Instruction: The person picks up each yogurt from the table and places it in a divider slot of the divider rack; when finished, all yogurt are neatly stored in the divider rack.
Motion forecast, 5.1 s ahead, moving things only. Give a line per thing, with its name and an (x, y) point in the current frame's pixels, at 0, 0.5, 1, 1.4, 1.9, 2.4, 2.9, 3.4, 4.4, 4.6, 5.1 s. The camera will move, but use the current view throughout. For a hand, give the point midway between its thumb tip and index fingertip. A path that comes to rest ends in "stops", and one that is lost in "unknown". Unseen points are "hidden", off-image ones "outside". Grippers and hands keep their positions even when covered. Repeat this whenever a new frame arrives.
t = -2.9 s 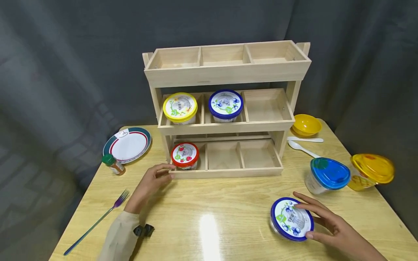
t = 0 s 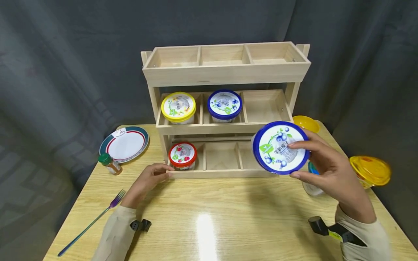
round blueberry yogurt tub with dark blue rim: (281, 148) (279, 121) (280, 108) (275, 105) (272, 103) (267, 105) stops
right hand: (295, 162) (290, 133) (290, 117) (284, 114) (279, 110) (285, 116) (310, 139) (368, 153) unknown

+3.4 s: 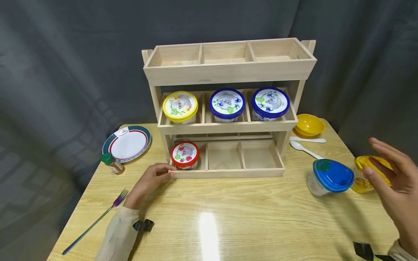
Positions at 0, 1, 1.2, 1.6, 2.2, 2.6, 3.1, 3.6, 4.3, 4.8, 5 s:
mango yogurt cup with yellow lid: (372, 173) (372, 173) (372, 173) (373, 172) (374, 173) (383, 166) (392, 158) (359, 157) (315, 157) (288, 149) (281, 148)

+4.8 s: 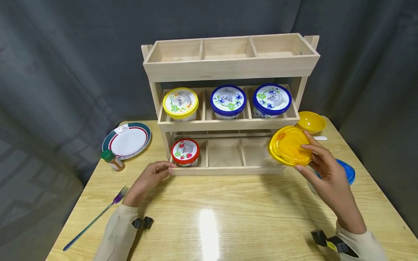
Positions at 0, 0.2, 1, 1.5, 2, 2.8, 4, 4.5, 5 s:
mango yogurt cup with yellow lid: (289, 146) (282, 146) (263, 148) (256, 148) stops
right hand: (304, 157) (296, 156) (276, 153) (278, 149) (278, 153) (320, 163) (346, 177) (342, 178) (341, 179)

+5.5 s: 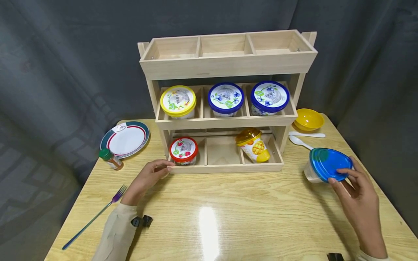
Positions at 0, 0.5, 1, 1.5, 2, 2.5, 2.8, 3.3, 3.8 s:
yogurt cup with translucent blue lid: (328, 166) (320, 161) (299, 164) (278, 165) (258, 154) (245, 148) (238, 146) (228, 148) (226, 147)
right hand: (341, 175) (334, 173) (314, 178) (292, 179) (272, 168) (258, 160) (252, 157) (239, 157) (235, 153)

